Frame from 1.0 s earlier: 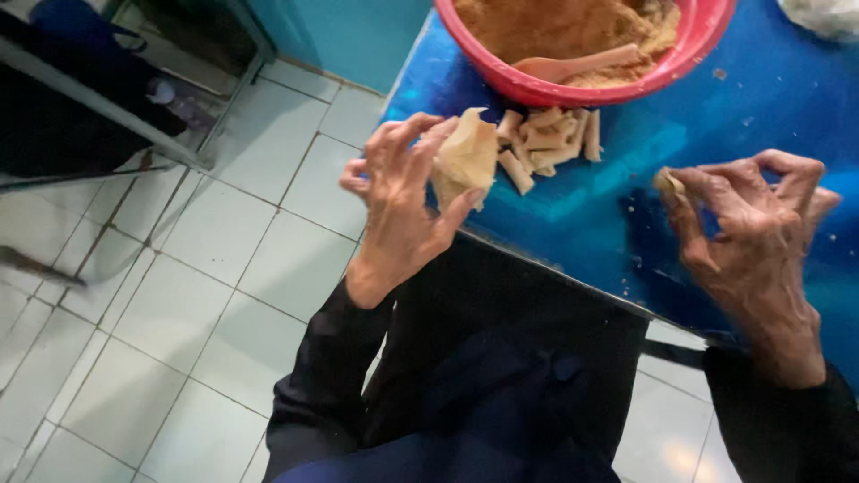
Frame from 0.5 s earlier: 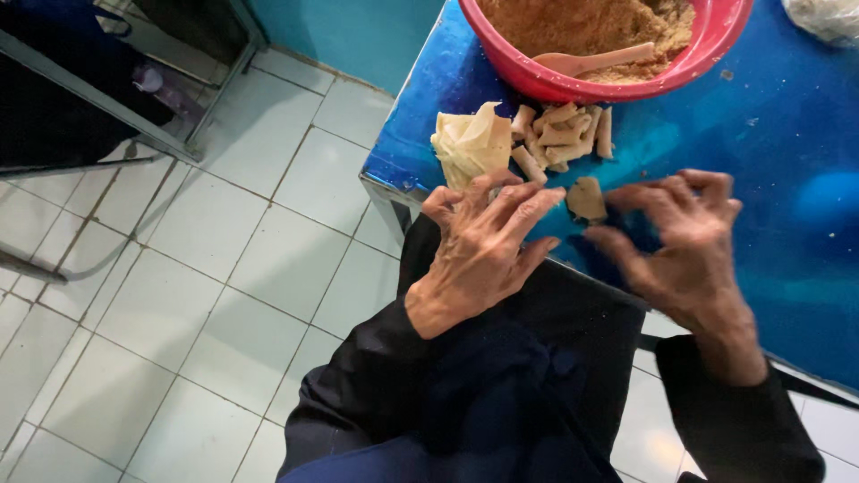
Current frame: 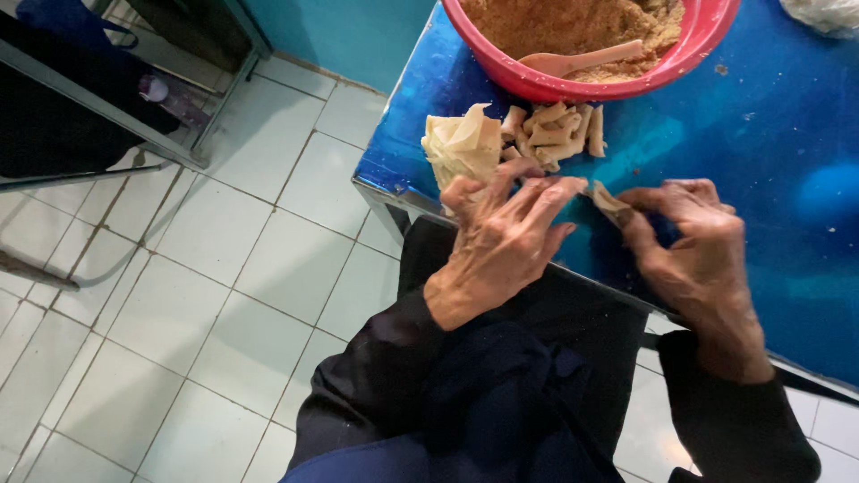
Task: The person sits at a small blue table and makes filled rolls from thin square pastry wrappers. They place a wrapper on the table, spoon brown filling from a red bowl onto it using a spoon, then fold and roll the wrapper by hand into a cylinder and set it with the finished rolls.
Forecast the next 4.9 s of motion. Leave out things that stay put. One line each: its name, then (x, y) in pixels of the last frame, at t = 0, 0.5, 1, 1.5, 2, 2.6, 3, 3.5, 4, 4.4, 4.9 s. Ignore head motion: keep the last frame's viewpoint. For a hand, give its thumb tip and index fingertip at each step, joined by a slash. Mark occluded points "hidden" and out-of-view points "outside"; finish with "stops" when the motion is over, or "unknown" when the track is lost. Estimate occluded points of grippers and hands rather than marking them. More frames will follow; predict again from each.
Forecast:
small filled pastry wrapper: (608, 203) (675, 245) (681, 246) (683, 246) (683, 249) (688, 253) (689, 251) (688, 248) (693, 241) (688, 242) (691, 236)
left hand: (563, 226)/(579, 185) (636, 240)/(655, 237) (637, 243)/(655, 240) (637, 244)/(661, 236) (636, 247)/(661, 240) (635, 252)/(658, 246) (634, 254)/(661, 245) (637, 252)/(663, 243) (672, 249)/(678, 248) (671, 241)/(690, 238) (665, 243)/(683, 240)
right hand: (621, 216)/(625, 199) (684, 265)/(687, 251) (687, 281)/(702, 254) (692, 254)/(706, 249) (688, 258)/(700, 254) (716, 241)/(719, 245) (727, 264)/(726, 254) (663, 298)/(691, 265) (686, 265)/(704, 256) (688, 262)/(701, 249) (685, 266)/(698, 252)

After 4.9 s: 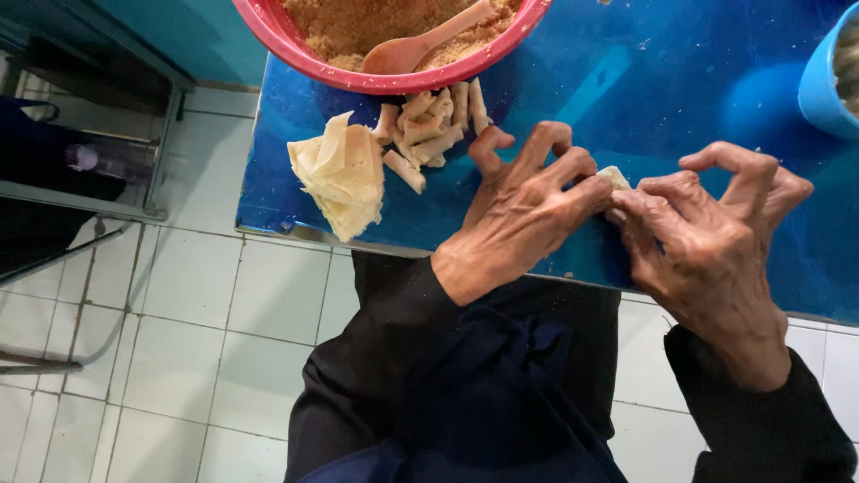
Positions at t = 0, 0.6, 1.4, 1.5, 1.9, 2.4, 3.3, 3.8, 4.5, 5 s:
small filled pastry wrapper: (612, 185) (615, 186) (614, 180) (613, 179) (608, 168) (624, 134) (626, 207) (640, 302) (561, 288) (550, 303)
left hand: (588, 199)/(602, 193) (595, 202)/(611, 183) (591, 188)/(607, 180) (586, 191)/(597, 184) (561, 196)/(601, 164) (574, 178)/(630, 145) (613, 232)/(631, 182) (626, 313)/(631, 285) (554, 292)/(563, 270) (546, 307)/(551, 288)
right hand: (615, 218)/(624, 200) (617, 209)/(632, 196) (626, 197)/(643, 176) (630, 197)/(640, 175) (637, 190)/(636, 173) (619, 206)/(649, 157) (629, 223)/(641, 198) (654, 307)/(652, 307) outside (824, 141)/(848, 131)

